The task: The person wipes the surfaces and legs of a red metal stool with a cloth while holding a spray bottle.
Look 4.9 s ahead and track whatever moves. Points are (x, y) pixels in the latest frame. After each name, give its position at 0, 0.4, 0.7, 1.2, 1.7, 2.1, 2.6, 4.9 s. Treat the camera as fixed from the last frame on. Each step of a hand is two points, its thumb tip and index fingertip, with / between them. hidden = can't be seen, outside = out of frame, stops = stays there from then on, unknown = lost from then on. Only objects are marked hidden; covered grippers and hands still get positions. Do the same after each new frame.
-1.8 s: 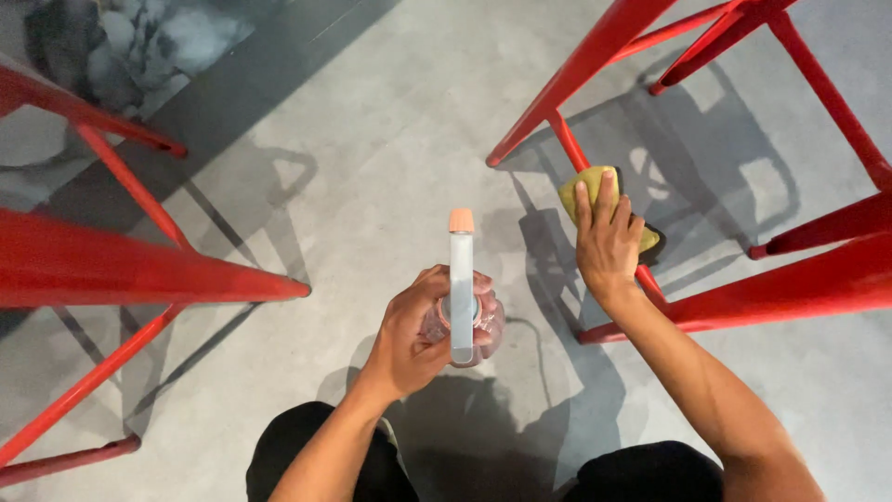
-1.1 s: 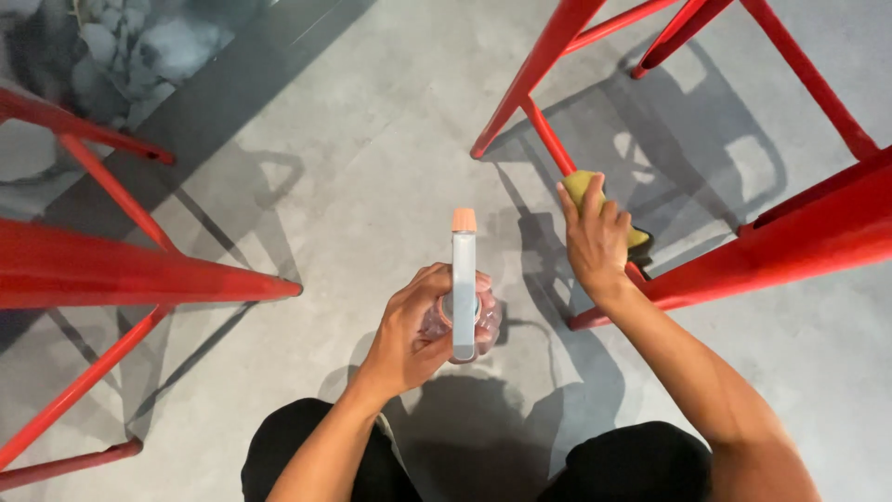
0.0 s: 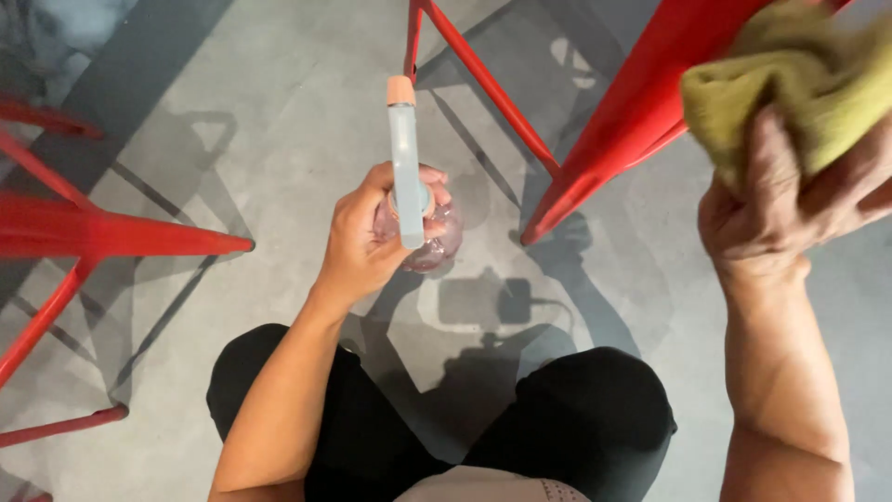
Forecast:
pink spray bottle with grey trigger head: (415, 202) (404, 244) (395, 265) (448, 229) (451, 225) (451, 227) (463, 228) (455, 243)
yellow cloth with dark edging: (787, 91) (602, 188) (544, 245) outside outside outside outside hidden
left hand: (443, 226)/(435, 180) (430, 260)/(416, 220) (420, 281)/(408, 241) (457, 243)/(461, 200) (468, 236)/(460, 191) (465, 238)/(458, 195) (483, 251)/(469, 199) (479, 276)/(474, 213)
right hand: (696, 158)/(703, 118) (558, 214)/(548, 192) (541, 271)/(522, 246) outside (778, 31)/outside outside outside unknown

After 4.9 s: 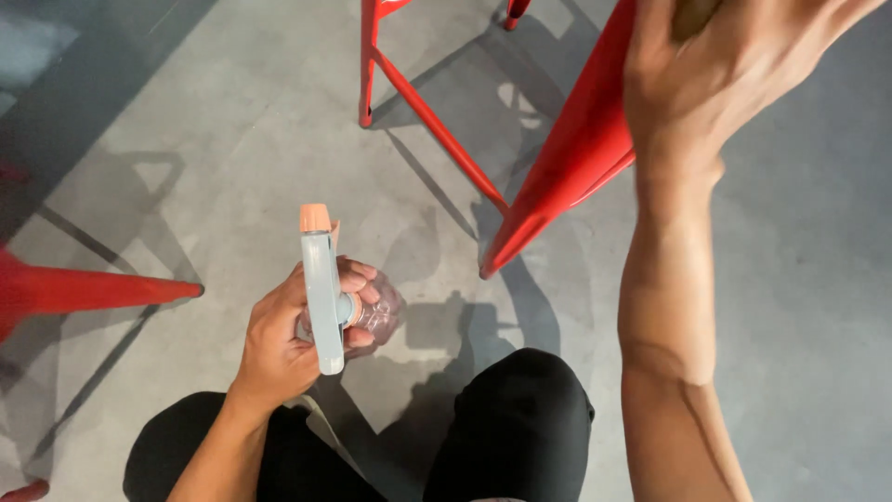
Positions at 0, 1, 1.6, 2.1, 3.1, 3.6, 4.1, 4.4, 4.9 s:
pink spray bottle with grey trigger head: (346, 304) (353, 301) (348, 315) (334, 316) (355, 263) (363, 248) (369, 242) (370, 240) (347, 229)
yellow cloth with dark edging: hidden (841, 86) (544, 206) (630, 49) outside outside outside outside outside
red metal stool: (571, 119) (571, 119) (571, 119) (571, 119) (571, 119) (571, 119) (571, 119) outside outside
left hand: (375, 332)/(359, 276) (377, 319)/(365, 276) (377, 341)/(357, 292) (368, 342)/(344, 292) (368, 274)/(367, 233) (375, 258)/(371, 220) (385, 251)/(380, 213) (390, 250)/(379, 211) (363, 244)/(355, 196)

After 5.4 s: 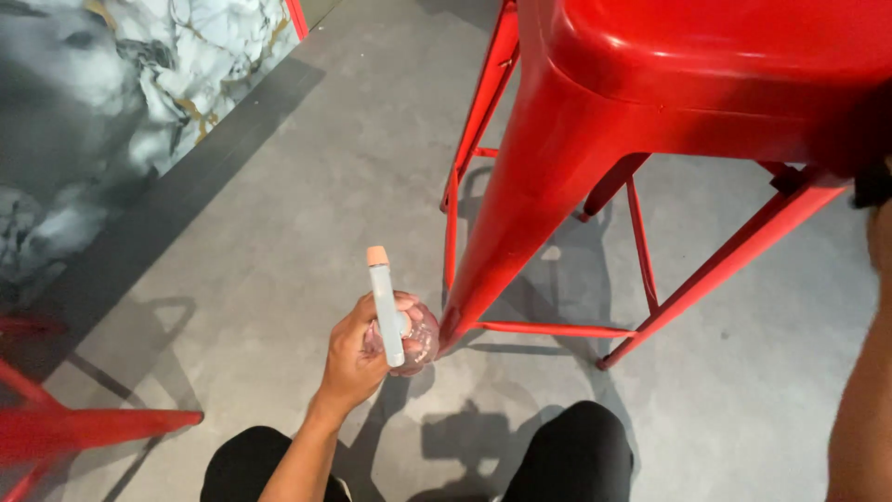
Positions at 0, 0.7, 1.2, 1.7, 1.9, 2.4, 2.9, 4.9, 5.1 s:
pink spray bottle with grey trigger head: (399, 325) (404, 331) (380, 342) (331, 339) (320, 335) (332, 359) (331, 355) (396, 398) (389, 394)
yellow cloth with dark edging: (875, 181) (600, 48) (536, 272) (481, 200) (460, 280) (510, 180) hidden (792, 130) (812, 107)
red metal stool: (627, 139) (607, 143) stops
left hand: (417, 343)/(407, 302) (424, 344)/(412, 311) (399, 356)/(390, 323) (358, 354)/(340, 316) (340, 344)/(328, 323) (356, 361)/(326, 320) (352, 355)/(329, 306) (417, 405)/(410, 388) (410, 402)/(401, 372)
right hand: (745, 172)/(764, 112) (577, 84)/(575, 48) (507, 303)/(488, 274) (488, 206)/(468, 179) (453, 296)/(422, 280) (479, 231)/(457, 200) unknown

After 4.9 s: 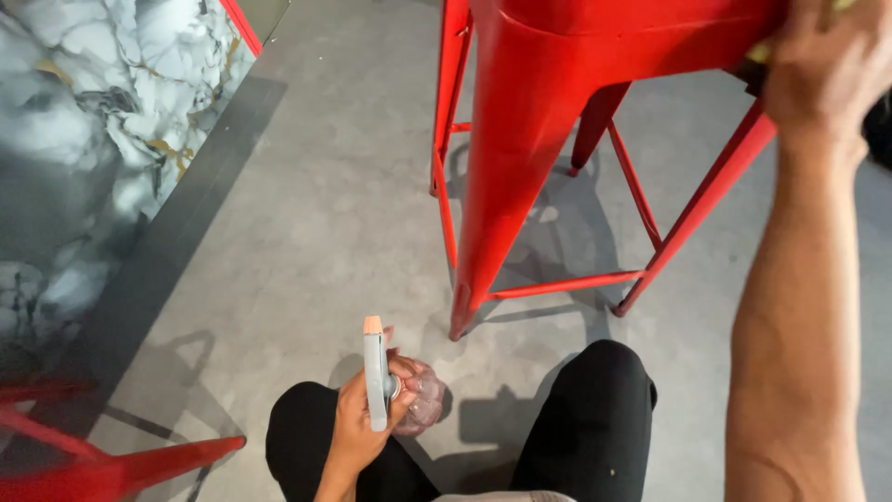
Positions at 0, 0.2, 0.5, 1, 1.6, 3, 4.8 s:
pink spray bottle with grey trigger head: (396, 386) (390, 383) (383, 395) (376, 408) (369, 310) (345, 295) (412, 330)
yellow cloth with dark edging: (767, 53) (782, 26) (514, 157) (523, 140) (468, 272) (439, 232) (633, 18)
left hand: (418, 389)/(408, 375) (411, 387)/(399, 361) (409, 398)/(397, 387) (403, 412)/(385, 402) (390, 314)/(380, 304) (360, 290)/(350, 283) (436, 332)/(424, 317)
right hand: outside/(794, 5) (729, 2)/outside (476, 196)/(452, 155) (524, 175)/(507, 148) (456, 287)/(438, 263) (440, 246)/(420, 222) (537, 10)/outside

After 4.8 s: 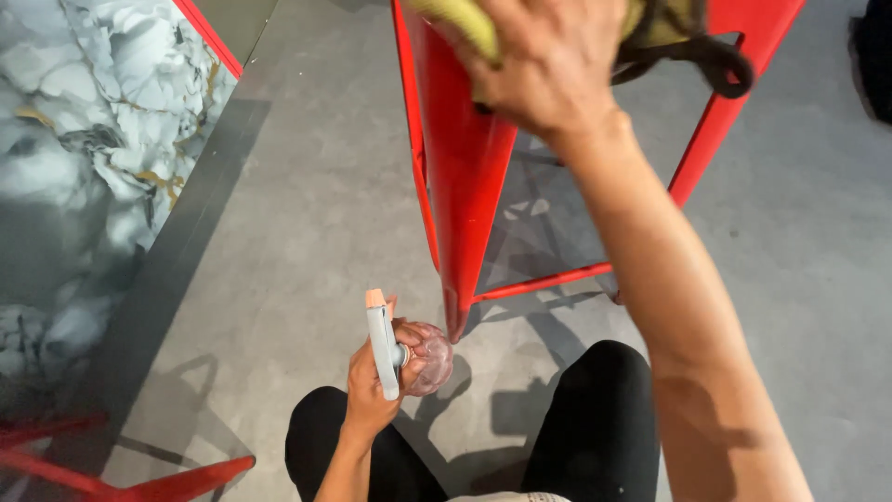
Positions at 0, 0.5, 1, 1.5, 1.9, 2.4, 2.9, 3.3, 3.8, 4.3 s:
pink spray bottle with grey trigger head: (401, 354) (421, 350) (410, 356) (349, 350) (374, 370) (377, 379) (376, 372) (359, 381) (362, 387) (375, 381)
yellow cloth with dark edging: (585, 28) (708, 37) (798, 43) (664, 196) (633, 152) (490, 249) (499, 249) (591, 228) (546, 240) (514, 238)
left hand: (426, 354)/(413, 340) (445, 358)/(432, 339) (437, 362)/(425, 349) (381, 363)/(366, 344) (397, 383)/(385, 362) (398, 390)/(389, 363) (399, 391)/(391, 373) (382, 399)/(374, 376) (389, 404)/(381, 380) (398, 395)/(387, 381)

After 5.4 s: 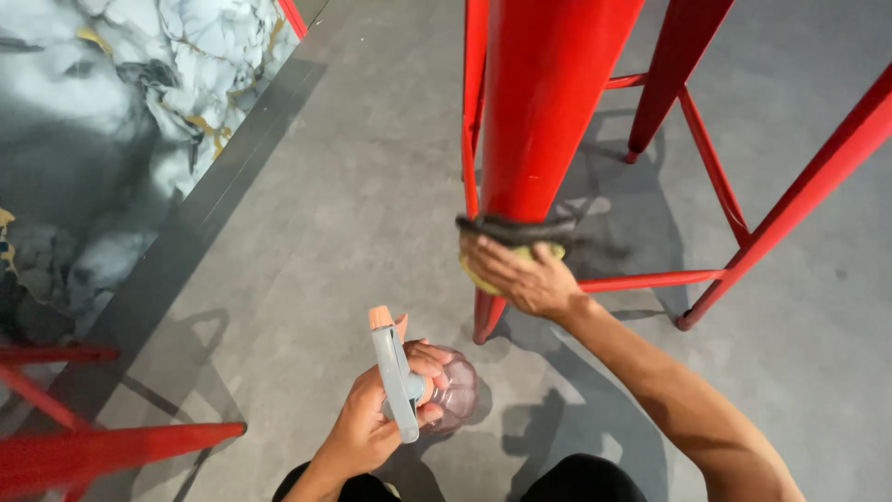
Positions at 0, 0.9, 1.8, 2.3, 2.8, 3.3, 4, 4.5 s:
pink spray bottle with grey trigger head: (418, 385) (382, 361) (405, 364) (419, 373) (387, 378) (378, 376) (365, 362) (367, 372)
yellow cloth with dark edging: (513, 251) (819, 17) (805, 73) (543, 156) (578, 75) (492, 174) (503, 159) (469, 286)
left hand: (438, 407)/(422, 396) (405, 377)/(396, 354) (425, 380)/(424, 352) (441, 390)/(435, 368) (410, 400)/(401, 372) (395, 395)/(391, 354) (378, 375)/(355, 315) (387, 373)/(379, 320)
right hand: (498, 272)/(455, 252) (799, 6)/outside (699, 16)/outside (515, 176)/(560, 142) (518, 112)/(499, 52) (471, 220)/(433, 207) (499, 194)/(475, 181) (468, 303)/(457, 277)

